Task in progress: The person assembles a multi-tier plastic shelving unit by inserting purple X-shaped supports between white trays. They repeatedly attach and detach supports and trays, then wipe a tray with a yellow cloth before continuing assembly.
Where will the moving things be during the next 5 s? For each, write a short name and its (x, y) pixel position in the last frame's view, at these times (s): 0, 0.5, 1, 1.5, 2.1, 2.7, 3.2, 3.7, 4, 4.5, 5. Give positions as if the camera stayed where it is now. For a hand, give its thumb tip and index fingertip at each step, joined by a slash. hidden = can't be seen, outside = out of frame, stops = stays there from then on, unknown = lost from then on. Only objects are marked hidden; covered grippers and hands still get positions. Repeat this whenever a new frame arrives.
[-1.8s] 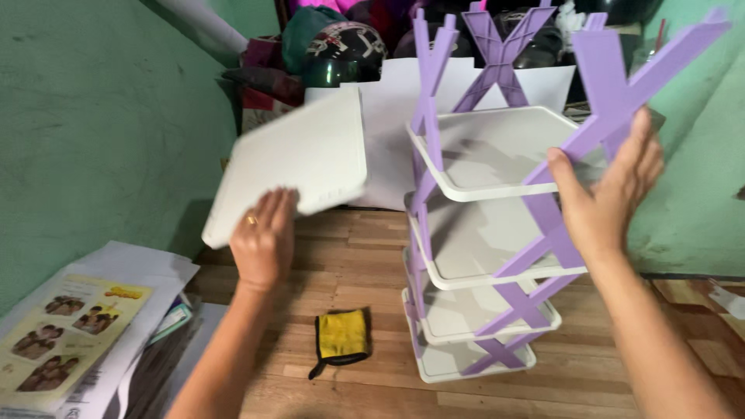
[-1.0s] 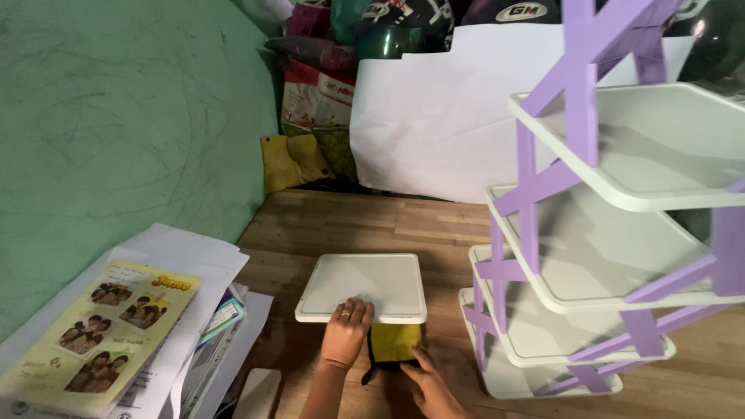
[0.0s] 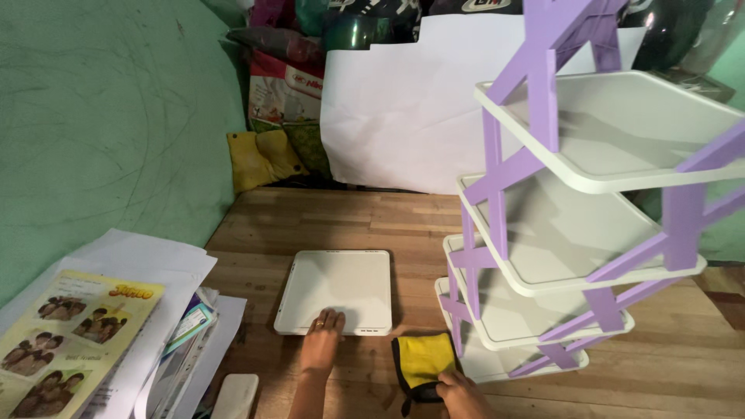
white and purple shelving unit: (565, 239) (565, 239) (565, 239) (574, 229) (572, 232) (576, 238) (578, 241) (584, 243) (592, 239) (584, 238) (585, 240)
purple X-shaped support: (724, 149) (724, 149) (724, 149) outside (730, 78) (741, 78) (736, 79) (738, 83) outside outside outside
purple X-shaped support: (539, 49) (539, 49) (539, 49) (534, 35) (530, 28) (532, 30) (533, 25) (537, 30) (548, 25) (533, 22) (535, 25)
purple X-shaped support: (596, 21) (596, 21) (596, 21) (613, 10) (640, 6) outside (647, 1) (649, 4) (663, 0) outside outside
left hand: (336, 334)/(340, 313) (336, 339)/(337, 321) (469, 275)/(467, 251) outside (714, 147)/(666, 142) (722, 140)/(666, 130) (723, 138)/(665, 129) (718, 143)/(661, 134) (693, 141)/(666, 134) (667, 138)/(653, 146) (666, 137)/(654, 150)
right hand: (446, 404)/(438, 391) (450, 393)/(442, 381) (542, 325)/(531, 309) outside outside outside outside outside outside (682, 137)/(674, 147) (680, 137)/(673, 156)

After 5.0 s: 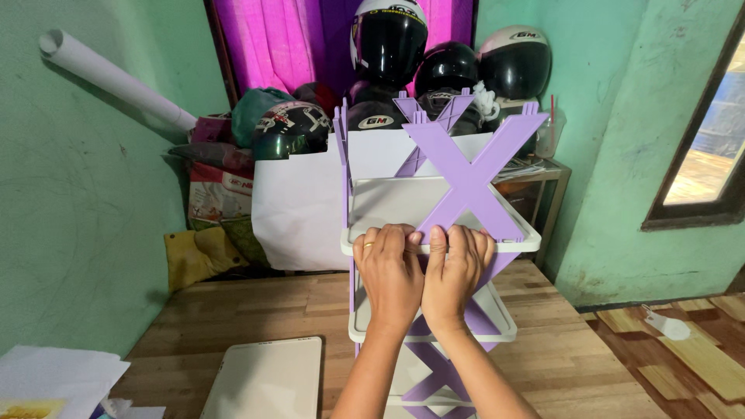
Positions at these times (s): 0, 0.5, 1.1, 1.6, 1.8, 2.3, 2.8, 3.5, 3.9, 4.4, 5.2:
purple X-shaped support: (470, 184) (469, 184) (477, 175) (541, 197) (638, 247) (575, 347) (556, 380) (552, 377) (554, 376) (556, 388) (556, 388)
left hand: (414, 231)/(412, 239) (413, 229)/(413, 240) (414, 227)/(416, 225) (475, 260)/(477, 253) (543, 302)/(541, 293) (534, 396)/(530, 379) outside/(516, 413) outside/(515, 411) (521, 417)/(516, 401) (573, 405)/(572, 383) (374, 241)/(377, 229)
right hand: (433, 228)/(439, 239) (435, 226)/(439, 239) (438, 224)/(440, 227) (551, 273)/(595, 240) (614, 297)/(642, 266) (585, 390)/(597, 373) outside/(580, 410) (561, 418)/(575, 407) (562, 415)/(579, 401) (566, 367)/(580, 347) (451, 281)/(457, 241)

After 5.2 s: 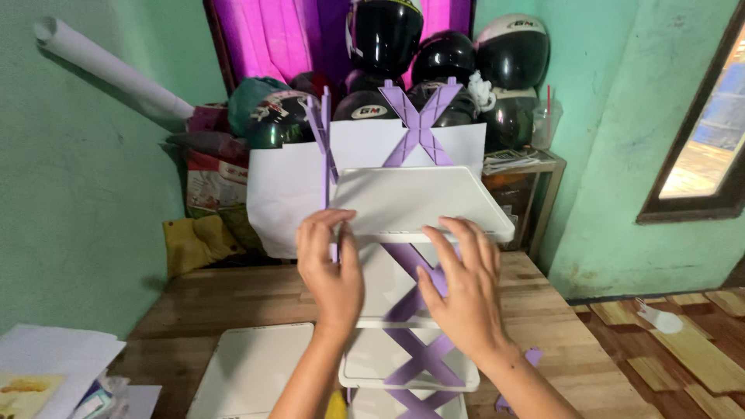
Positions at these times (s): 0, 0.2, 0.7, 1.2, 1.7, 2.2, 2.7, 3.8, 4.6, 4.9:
purple X-shaped support: (326, 149) (327, 153) (328, 161) (366, 170) (393, 179) (411, 184) (425, 183) (427, 186) (428, 183) (421, 178)
purple X-shaped support: (418, 126) (417, 129) (398, 128) (356, 117) (351, 139) (343, 146) (330, 148) stops
left hand: (348, 230)/(351, 219) (324, 205)/(318, 195) (335, 201)/(334, 206) (403, 243)/(383, 226) (370, 228)/(348, 204) (375, 238)/(361, 225) (412, 234)/(381, 213) (413, 222)/(376, 212) (414, 220)/(376, 212) (410, 213)/(375, 209)
right hand: (423, 270)/(428, 232) (405, 277)/(412, 230) (419, 273)/(424, 224) (475, 250)/(481, 201) (493, 230)/(494, 207) (463, 238)/(463, 222) (437, 231)/(462, 211) (431, 222)/(458, 211) (429, 219)/(459, 206) (427, 209)/(462, 190)

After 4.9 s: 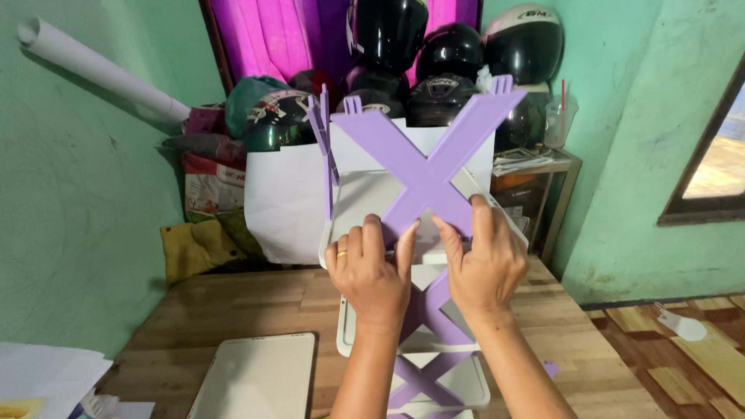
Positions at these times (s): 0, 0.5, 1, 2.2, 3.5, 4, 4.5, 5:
purple X-shaped support: (427, 184) (439, 184) (554, 263) (550, 391) (537, 398) stops
purple X-shaped support: (326, 145) (327, 158) (327, 158) (327, 158) (327, 158) (327, 158) (329, 150) (316, 165)
left hand: (415, 224)/(376, 218) (412, 241)/(378, 223) (481, 302)/(456, 273) outside/(509, 413) outside/(507, 400) (470, 362)/(443, 324) (334, 275)/(329, 238) (374, 277)/(376, 263)
right hand: (434, 219)/(474, 198) (445, 222)/(476, 204) (530, 295)/(558, 278) outside (573, 399)/(591, 389) (523, 353)/(531, 330) (397, 314)/(420, 254) (435, 290)/(448, 240)

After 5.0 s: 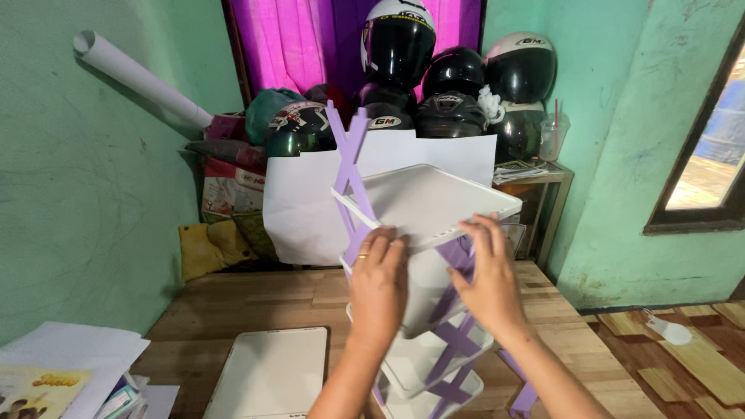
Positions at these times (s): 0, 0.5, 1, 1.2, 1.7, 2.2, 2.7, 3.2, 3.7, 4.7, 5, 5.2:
white and purple shelving unit: (421, 289) (419, 290) (428, 295) (427, 296) (440, 286) (433, 284) stops
purple X-shaped support: (348, 161) (384, 176) (387, 177) (389, 179) (429, 178) (428, 176) (427, 179) (425, 171) (428, 171) (480, 198) (604, 309) (603, 326)
left hand: (401, 253)/(403, 241) (485, 280)/(489, 247) (363, 221)/(342, 203) (372, 229)/(349, 208) (402, 233)/(378, 215) (412, 218)/(387, 204) (415, 215)/(384, 203) (417, 206)/(382, 198) (420, 204)/(386, 197) (468, 241)/(434, 219) (555, 320)/(549, 297) (577, 360)/(568, 329)
right hand: (451, 269)/(463, 224) (502, 256)/(506, 212) (468, 251)/(467, 225) (471, 249)/(464, 231) (488, 236)/(485, 221) (437, 216)/(457, 210) (436, 218)/(462, 203) (437, 208)/(468, 191) (437, 206)/(470, 189) (489, 241)/(514, 224) (587, 316)/(626, 298) (604, 356)/(636, 341)

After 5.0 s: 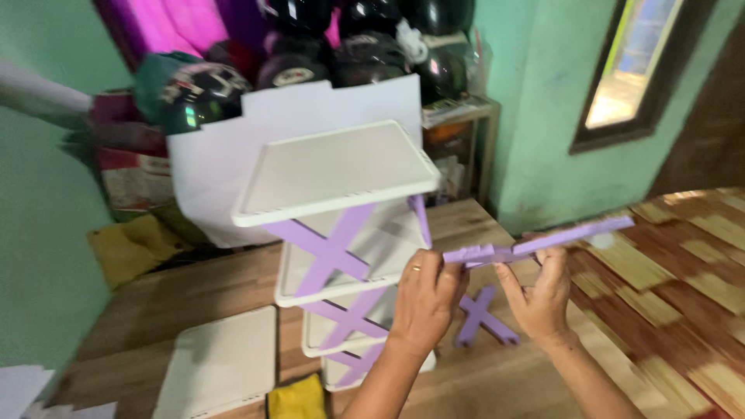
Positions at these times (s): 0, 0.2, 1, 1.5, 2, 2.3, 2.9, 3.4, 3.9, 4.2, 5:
purple X-shaped support: (506, 253) (517, 263) (480, 311) (477, 312) (475, 313) (476, 313) (472, 321) stops
left hand: (465, 271)/(455, 251) (496, 301)/(485, 274) (474, 344)/(455, 325) (479, 338)/(454, 329) (478, 342)/(453, 333) (479, 346)/(450, 328) (489, 348)/(475, 321) (350, 297)/(337, 279) (309, 296)/(307, 287) (311, 306)/(312, 296) (288, 263)/(292, 244)
right hand: (495, 261)/(526, 237) (520, 291)/(544, 272) (493, 339)/(503, 323) (492, 338)/(500, 325) (491, 340)/(501, 327) (490, 342)/(503, 325) (493, 302)/(509, 287) (435, 294)/(438, 276) (359, 282)/(360, 266) (363, 283)/(362, 271) (372, 232)/(358, 225)

